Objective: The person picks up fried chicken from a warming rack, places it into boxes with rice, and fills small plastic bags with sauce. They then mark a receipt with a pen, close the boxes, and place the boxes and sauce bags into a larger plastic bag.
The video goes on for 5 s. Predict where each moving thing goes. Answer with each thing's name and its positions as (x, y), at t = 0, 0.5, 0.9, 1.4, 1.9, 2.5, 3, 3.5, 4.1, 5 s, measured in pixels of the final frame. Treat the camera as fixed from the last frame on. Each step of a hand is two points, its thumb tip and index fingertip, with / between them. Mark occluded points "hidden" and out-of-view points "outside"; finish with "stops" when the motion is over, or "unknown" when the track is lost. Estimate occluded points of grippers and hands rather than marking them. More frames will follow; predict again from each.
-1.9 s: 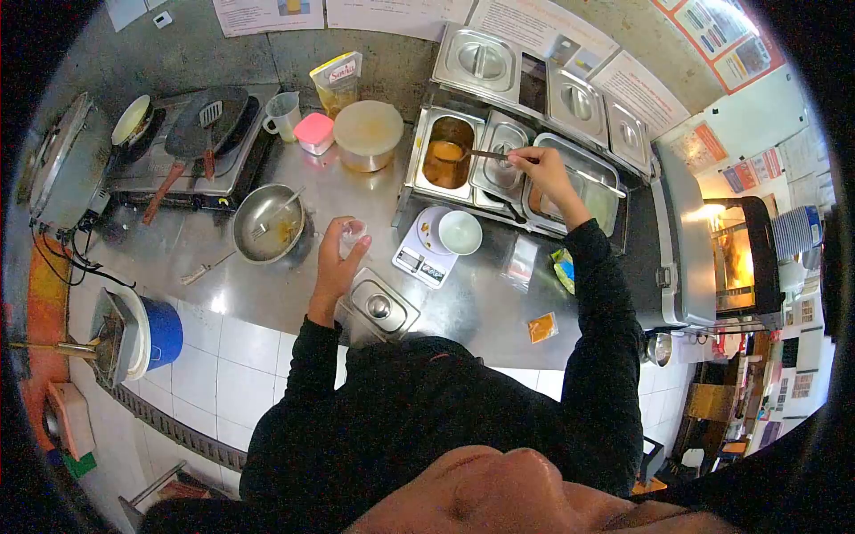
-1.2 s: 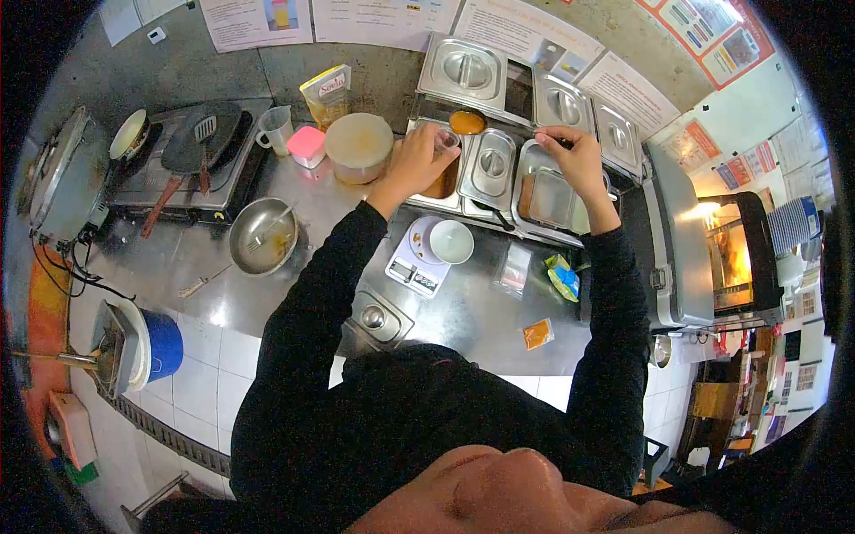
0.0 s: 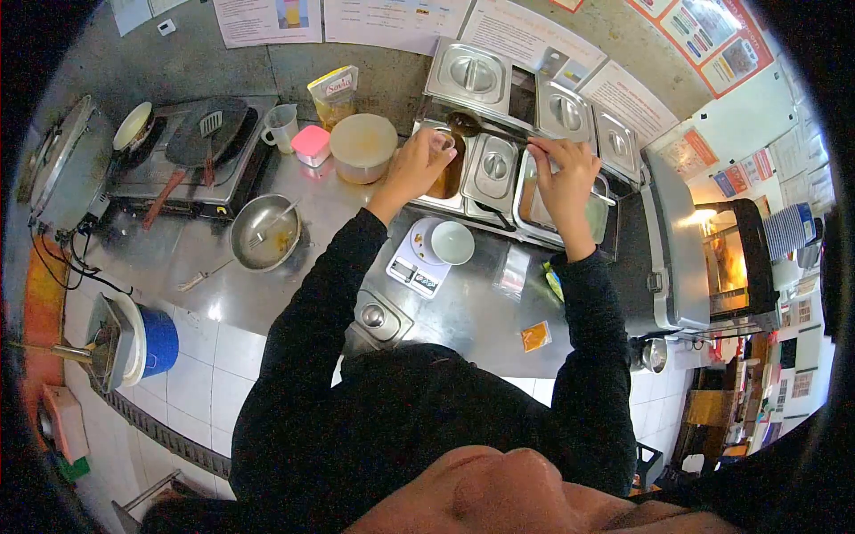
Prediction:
sauce ladle: (481, 127) (424, 181) (424, 181) (424, 181) hidden hidden hidden hidden hidden hidden
steel pan lid: (377, 318) (377, 318) (371, 308) (372, 187) (432, 155) stops
small clear sauce bag: (442, 144) (363, 197) (296, 261) (281, 253) (281, 271) (345, 285) (362, 287) (361, 303) (365, 298) (367, 310)
left hand: (453, 153)/(439, 138) (375, 198)/(365, 185) (306, 254)/(300, 247) (288, 247)/(282, 239) (290, 272)/(279, 262) (332, 271)/(344, 267) (349, 285)/(359, 268) (358, 283)/(357, 246) (354, 285)/(336, 232) (367, 301)/(351, 243)
right hand: (536, 152)/(535, 143) (406, 263)/(405, 257) (408, 311)/(414, 307) (422, 227)/(409, 200) (409, 193)/(410, 185) (361, 285)/(356, 283) (367, 286)/(374, 280) (364, 295)/(366, 291) (390, 292)/(386, 295) (376, 301)/(376, 302)

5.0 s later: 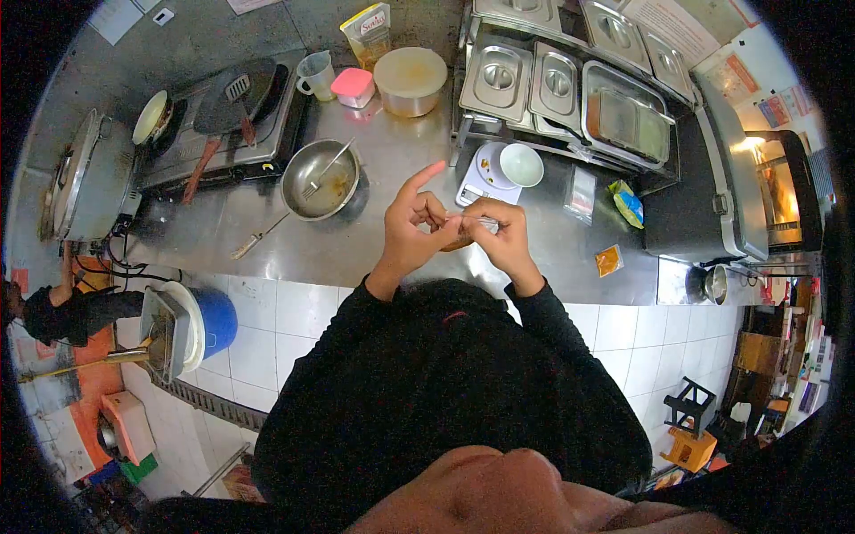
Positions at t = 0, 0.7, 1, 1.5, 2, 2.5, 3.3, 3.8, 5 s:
small clear sauce bag: (458, 232) (485, 235) (614, 253) (603, 261) (633, 304) (665, 348) (744, 358) (763, 323) hidden
small clear sauce bag: (609, 260) (609, 260) (609, 260) (605, 262) (658, 312) (693, 360) (762, 361) (778, 327) hidden
left hand: (457, 222)/(433, 162) (453, 220)/(451, 190) (399, 274)/(410, 299) (426, 288)/(425, 303) (617, 304)/(616, 298) (687, 361)/(683, 359) (763, 357)/(757, 364) (775, 317)/(773, 325) (791, 292)/(790, 288)
right hand: (467, 222)/(466, 223) (497, 230)/(493, 226) (620, 250)/(619, 243) (614, 249)/(623, 250) (656, 310)/(657, 312) (696, 353)/(697, 348) (712, 393)/(707, 394) (777, 326)/(777, 322) (779, 294)/(780, 290)

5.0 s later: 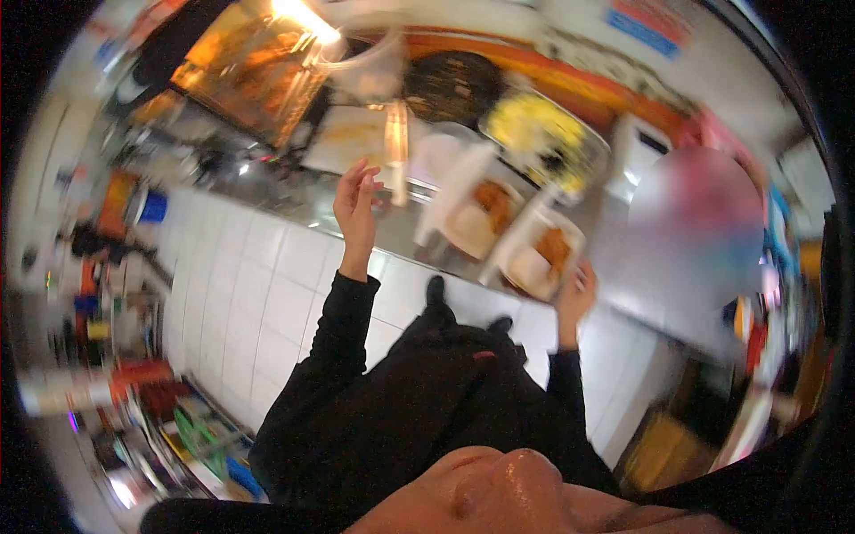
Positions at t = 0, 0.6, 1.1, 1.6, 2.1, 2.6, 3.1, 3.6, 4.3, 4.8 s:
paper box of chicken and rice: (541, 254) (541, 254) (541, 254) (549, 259) (624, 291) (705, 299) (716, 290) stops
paper box of chicken and rice: (478, 216) (478, 216) (478, 216) (507, 228) (600, 272) (685, 276) hidden hidden (694, 271) (694, 271)
paper receipt with pink highlight: hidden (137, 84) (430, 172) (474, 197) (565, 232) (659, 249) (779, 280) (786, 301) (675, 345) (575, 212)
black pen: hidden hidden hidden hidden hidden hidden hidden (783, 328) (727, 297) (658, 200)
left hand: (367, 177)/(364, 162) (129, 90)/(123, 98) (411, 185)/(417, 180) (482, 214)/(487, 203) (586, 264)/(585, 247) (668, 268)/(668, 260) (787, 310)/(794, 277) (794, 339)/(803, 301) (698, 410)/(709, 367) (626, 281)/(596, 201)
right hand: (571, 270)/(584, 259) (585, 268)/(603, 265) (570, 273)/(586, 276) (560, 271)/(570, 261) (631, 298)/(647, 288) (702, 307)/(709, 308) (771, 328)/(773, 330) (785, 323)/(784, 324) (709, 288)/(710, 293) (641, 184)/(629, 175)

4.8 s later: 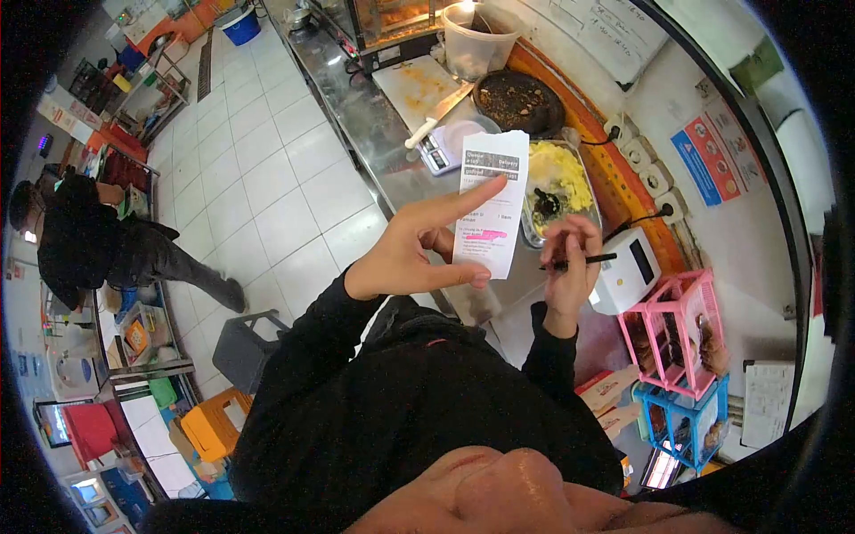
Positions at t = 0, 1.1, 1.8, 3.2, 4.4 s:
paper receipt with pink highlight: (490, 204) (547, 138) (539, 156) (537, 197) outside
black pen: (584, 260) (540, 150) (536, 166) (530, 221) hidden
left hand: (481, 276)/(496, 185) (496, 19)/(494, 18) (470, 77)/(472, 79) (515, 33)/(521, 44) (618, 429)/(622, 428)
right hand: (576, 234)/(570, 219) (556, 138)/(563, 137) (549, 156)/(555, 156) (547, 202)/(554, 193) outside

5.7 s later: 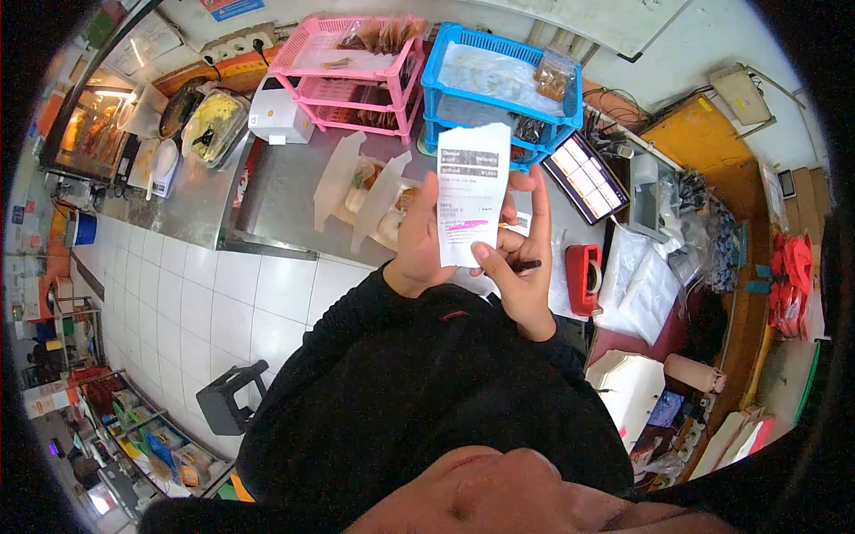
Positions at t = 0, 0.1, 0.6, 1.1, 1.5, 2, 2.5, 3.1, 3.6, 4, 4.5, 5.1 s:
paper receipt with pink highlight: (472, 195) (469, 205) (421, 215) (361, 223) (348, 225) (341, 225) (340, 224) (338, 223) (341, 219) (361, 222) (431, 229) (517, 252)
black pen: (521, 266) (514, 274) (480, 281) (519, 251) (525, 262) (526, 256) (448, 278) (450, 279) (455, 283) (457, 297) (640, 256) (605, 248)
left hand: (432, 168)/(495, 147) (415, 176)/(488, 152) (391, 201)/(444, 159) (326, 205)/(382, 141) (310, 210)/(367, 143) (300, 210)/(357, 142) (301, 213)/(355, 140) (300, 208)/(351, 140) (301, 202)/(354, 139) (319, 203)/(377, 140) (390, 205)/(448, 148) (501, 233)/(532, 198)
right hand: (483, 241)/(543, 180) (475, 250)/(535, 183) (440, 262)/(490, 192) (617, 257)/(523, 248) (500, 254)/(493, 226) (489, 242)/(487, 227) (388, 263)/(391, 253) (391, 261)/(398, 249) (395, 275)/(399, 267) (399, 286)/(402, 278) (628, 225)/(627, 219) (591, 261)/(611, 251)

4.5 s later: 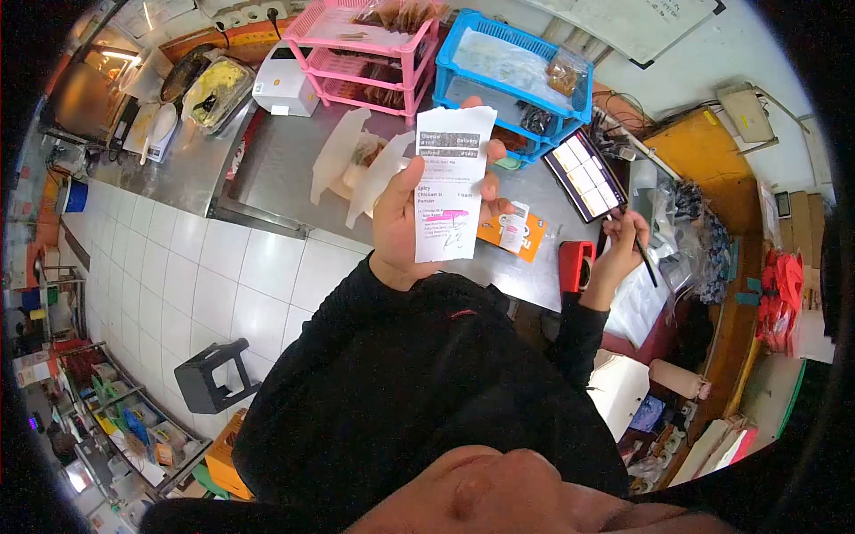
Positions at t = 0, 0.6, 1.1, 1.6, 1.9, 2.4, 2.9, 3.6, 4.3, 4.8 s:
paper box of chicken and rice: (395, 193) (395, 193) (401, 194) (403, 210) (423, 234) (422, 231) (420, 229) (417, 235) (411, 232) (416, 227)
paper receipt with pink highlight: (450, 184) (526, 224) (471, 177) (442, 168) stops
black pen: (640, 250) (601, 244) hidden hidden hidden hidden hidden hidden hidden hidden
left hand: (411, 155)/(471, 110) (514, 203)/(544, 175) (426, 221)/(405, 212) (372, 220)/(359, 206) (393, 216)/(392, 215) (400, 206)/(402, 217) (394, 208)/(394, 210) (396, 207)/(391, 209) (397, 242)/(420, 210) (398, 251)/(420, 244)
right hand: (630, 218)/(629, 212) (586, 256)/(607, 249) (470, 182)/(472, 180) (429, 184)/(436, 190) (461, 236)/(460, 243) (448, 224)/(454, 217) (446, 233)/(456, 230) (449, 229)/(454, 235) (415, 247)/(432, 207) (420, 261)/(415, 226)

